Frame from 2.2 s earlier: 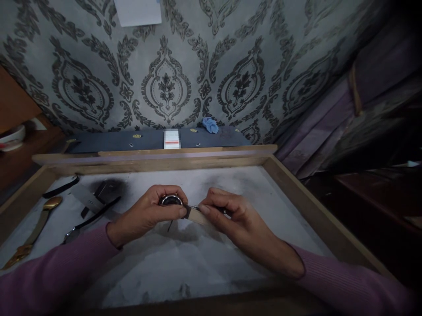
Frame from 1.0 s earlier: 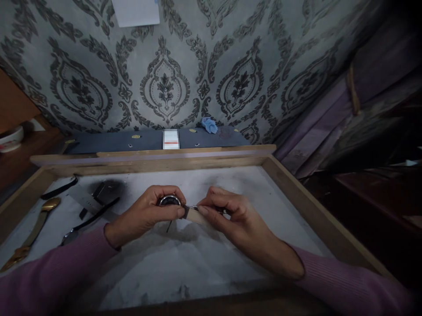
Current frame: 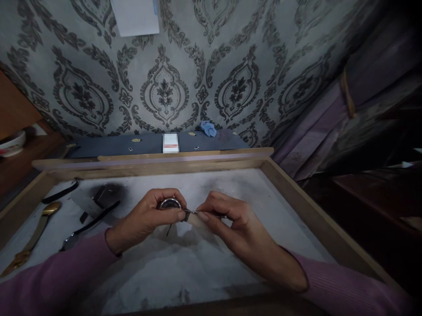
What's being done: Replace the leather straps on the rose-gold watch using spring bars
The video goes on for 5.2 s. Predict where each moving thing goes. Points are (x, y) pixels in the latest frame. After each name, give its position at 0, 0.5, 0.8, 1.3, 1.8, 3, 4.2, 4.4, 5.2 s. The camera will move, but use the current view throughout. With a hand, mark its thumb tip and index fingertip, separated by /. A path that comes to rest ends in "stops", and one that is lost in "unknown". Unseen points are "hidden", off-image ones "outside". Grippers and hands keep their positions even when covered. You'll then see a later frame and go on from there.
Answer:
right hand: (198, 212)/(198, 225) (200, 210)/(199, 226) (201, 209)/(200, 227) (199, 209)/(200, 228) (198, 210)/(199, 227) (199, 209)/(200, 227) (198, 207)/(206, 228) stops

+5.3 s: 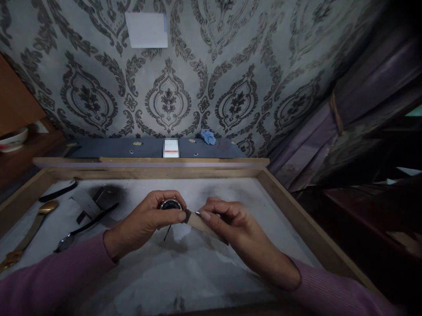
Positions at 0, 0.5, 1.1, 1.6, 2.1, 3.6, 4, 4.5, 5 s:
left hand: (189, 215)/(184, 217) (190, 213)/(184, 214) (190, 213)/(184, 214) (189, 212)/(184, 213) (189, 213)/(183, 215) (190, 214)/(184, 217) (190, 213)/(186, 218) (190, 210)/(187, 222) (190, 212)/(189, 224)
right hand: (198, 212)/(203, 232) (197, 210)/(201, 228) (197, 210)/(200, 224) (197, 210)/(198, 222) (197, 211)/(199, 225) (196, 212)/(199, 227) (199, 213)/(203, 231) (200, 215)/(203, 232) (199, 218)/(203, 238)

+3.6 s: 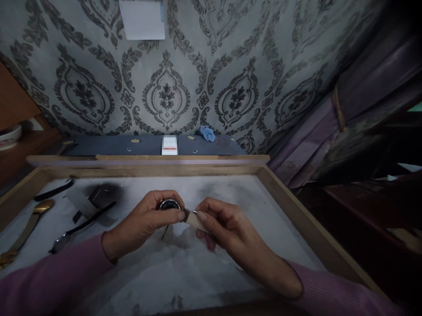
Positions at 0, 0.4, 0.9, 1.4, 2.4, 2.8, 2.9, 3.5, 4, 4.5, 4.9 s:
rose-gold watch: (169, 209) (170, 210) (171, 213) (173, 216) (174, 217) (174, 218) (174, 218) (175, 217) (174, 216) (169, 210) (171, 211)
left hand: (188, 212)/(182, 216) (188, 211)/(184, 217) (188, 209)/(185, 221) (188, 211)/(187, 223) (190, 207)/(187, 223) (190, 210)/(188, 222) (190, 210)/(188, 223) (189, 208)/(187, 222) (189, 210)/(186, 222) (185, 204)/(181, 215) (184, 205)/(182, 216)
right hand: (194, 210)/(197, 226) (198, 212)/(201, 230) (198, 214)/(201, 231) (197, 216)/(202, 237) (201, 220)/(197, 234) (202, 221)/(194, 233) (202, 221)/(195, 232) (203, 221)/(192, 230) (203, 224)/(190, 226) (203, 217)/(197, 227) (203, 213)/(201, 229)

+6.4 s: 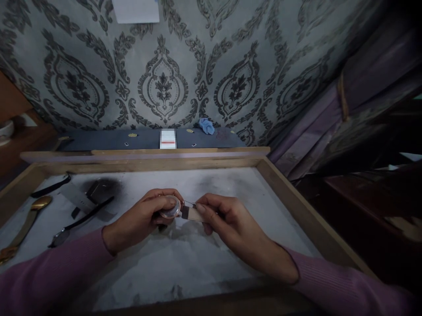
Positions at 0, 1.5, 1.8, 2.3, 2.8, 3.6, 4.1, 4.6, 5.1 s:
rose-gold watch: (169, 207) (172, 207) (171, 208) (170, 214) (171, 219) (171, 218) (171, 216) (172, 216) (171, 220)
left hand: (182, 203)/(181, 213) (180, 206)/(183, 212) (180, 209)/(184, 215) (187, 211)/(183, 223) (187, 220)/(184, 231) (180, 193)/(184, 225) (171, 180)/(184, 219) (177, 183)/(186, 225) (186, 210)/(183, 229)

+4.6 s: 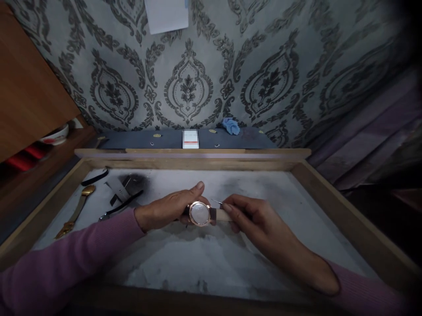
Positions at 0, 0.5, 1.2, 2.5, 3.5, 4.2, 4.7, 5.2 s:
leather strap with beige lining: (224, 215) (223, 217) (223, 217) (227, 214) (235, 199) (238, 201) (227, 205) (218, 213)
thin metal spring bar tool: (222, 204) (221, 205) (220, 206) (227, 198) (220, 216) (221, 217) (221, 218) (219, 221)
left hand: (205, 182)/(213, 224) (214, 209)/(211, 227) (217, 213)/(208, 228) (214, 217)/(205, 226) (211, 206)/(203, 217) (213, 208)/(207, 222) (214, 208)/(206, 222) (214, 215)/(206, 227)
right hand: (221, 203)/(227, 224) (220, 205)/(228, 226) (221, 206)/(223, 224) (232, 200)/(228, 212) (225, 219)/(230, 236) (229, 217)/(222, 227) (233, 214)/(225, 219) (231, 221)/(222, 227)

